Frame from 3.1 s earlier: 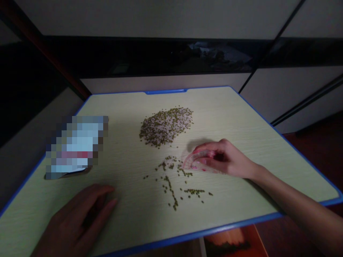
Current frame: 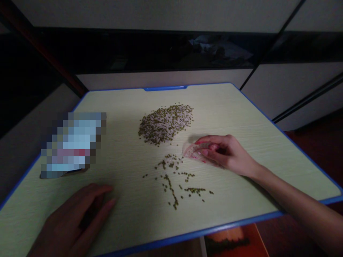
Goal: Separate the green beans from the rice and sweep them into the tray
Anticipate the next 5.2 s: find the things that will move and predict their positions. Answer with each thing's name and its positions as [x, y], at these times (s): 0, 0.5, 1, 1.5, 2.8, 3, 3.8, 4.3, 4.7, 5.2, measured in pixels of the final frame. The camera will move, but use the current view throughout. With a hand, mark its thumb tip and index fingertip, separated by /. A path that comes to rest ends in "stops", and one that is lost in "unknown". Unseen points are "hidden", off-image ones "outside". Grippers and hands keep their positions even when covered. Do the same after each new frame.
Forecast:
right hand: [202, 152]/[195, 149] [202, 155]/[194, 152] [201, 157]/[193, 155] [202, 157]/[195, 154] [197, 159]/[190, 155] [200, 159]/[193, 156] [200, 156]/[192, 154] [199, 156]/[192, 153] [198, 153]/[191, 149] [196, 155]/[189, 152]

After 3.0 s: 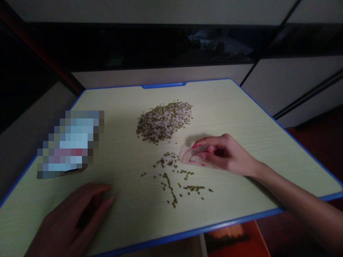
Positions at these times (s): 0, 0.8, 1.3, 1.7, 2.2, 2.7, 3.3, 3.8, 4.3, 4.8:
clear pink plastic protractor: [198, 156] [196, 154] [195, 153] [195, 150] [195, 153] [197, 157] [194, 158] [193, 159] [192, 162] [193, 165]
right hand: [199, 156]/[192, 154] [198, 154]/[191, 151] [198, 153]/[191, 151] [197, 150]/[190, 147] [195, 152]/[188, 150] [196, 156]/[189, 155] [193, 158]/[187, 156] [194, 159]/[186, 156] [193, 161]/[185, 159] [193, 164]/[186, 161]

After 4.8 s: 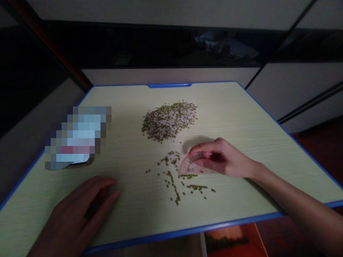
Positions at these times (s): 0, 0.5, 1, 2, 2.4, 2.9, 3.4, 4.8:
clear pink plastic protractor: [196, 164] [195, 164] [195, 159] [192, 161] [194, 166] [191, 168] [189, 164] [178, 163]
right hand: [197, 164]/[189, 160] [195, 165]/[188, 162] [197, 159]/[189, 158] [193, 161]/[185, 157] [193, 166]/[186, 162] [192, 167]/[184, 163] [189, 164]/[183, 159] [182, 163]/[175, 158]

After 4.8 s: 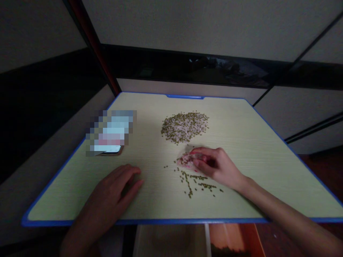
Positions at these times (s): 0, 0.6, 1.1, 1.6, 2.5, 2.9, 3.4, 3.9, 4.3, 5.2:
clear pink plastic protractor: [191, 162] [189, 160] [176, 161] [170, 177] [243, 180] [236, 179] [205, 179] [195, 180] [188, 180] [180, 182]
small batch of green beans: [194, 183] [194, 183] [194, 183] [192, 185] [196, 184] [196, 184] [194, 185] [187, 187] [181, 190] [172, 194]
right hand: [195, 162]/[188, 158] [193, 162]/[185, 155] [179, 161]/[173, 159] [174, 180]/[166, 176] [249, 180]/[247, 171] [238, 175]/[240, 170] [209, 176]/[210, 166] [198, 176]/[200, 167] [191, 176]/[192, 165] [183, 177]/[182, 168]

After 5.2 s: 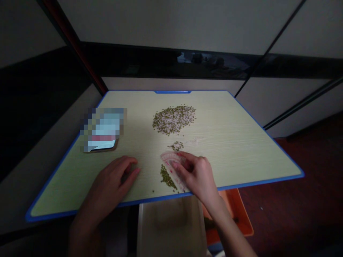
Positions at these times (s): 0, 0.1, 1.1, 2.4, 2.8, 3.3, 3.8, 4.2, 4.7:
clear pink plastic protractor: [173, 167] [176, 164] [173, 167] [201, 135] [199, 132] [195, 143] [184, 135] [167, 134] [163, 139]
left hand: [141, 169]/[137, 167] [141, 168]/[137, 168] [140, 169]/[138, 168] [139, 169]/[137, 167] [136, 170]/[133, 168] [131, 179]/[131, 169] [131, 177]/[130, 170] [133, 176]/[132, 170] [134, 175]/[133, 168]
right hand: [175, 162]/[174, 156] [178, 161]/[176, 154] [177, 164]/[179, 155] [205, 134]/[200, 128] [198, 133]/[204, 132] [198, 144]/[203, 148] [192, 137]/[189, 140] [172, 132]/[162, 137] [171, 134]/[157, 138]

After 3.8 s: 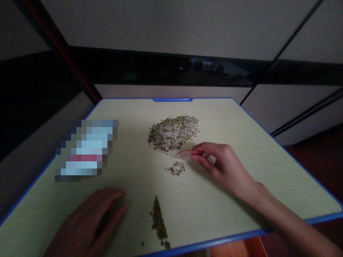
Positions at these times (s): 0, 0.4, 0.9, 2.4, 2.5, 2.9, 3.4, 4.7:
clear pink plastic protractor: [188, 156] [166, 154] [161, 159] [181, 165] [185, 158] [184, 238] outside [170, 243]
small batch of green beans: [159, 221] [159, 221] [159, 221] [159, 221] [159, 221] [159, 221] [159, 221] [163, 210]
small cluster of rice and beans: [176, 168] [176, 168] [176, 168] [184, 179] stops
left hand: [118, 212]/[119, 198] [120, 212]/[121, 198] [122, 210]/[123, 196] [123, 209]/[122, 198] [125, 209]/[123, 200] [127, 205]/[124, 201] stops
right hand: [197, 159]/[193, 163] [171, 152]/[160, 159] [171, 152]/[154, 159] [186, 164]/[175, 163] [190, 159]/[185, 154] outside/[195, 251] outside outside

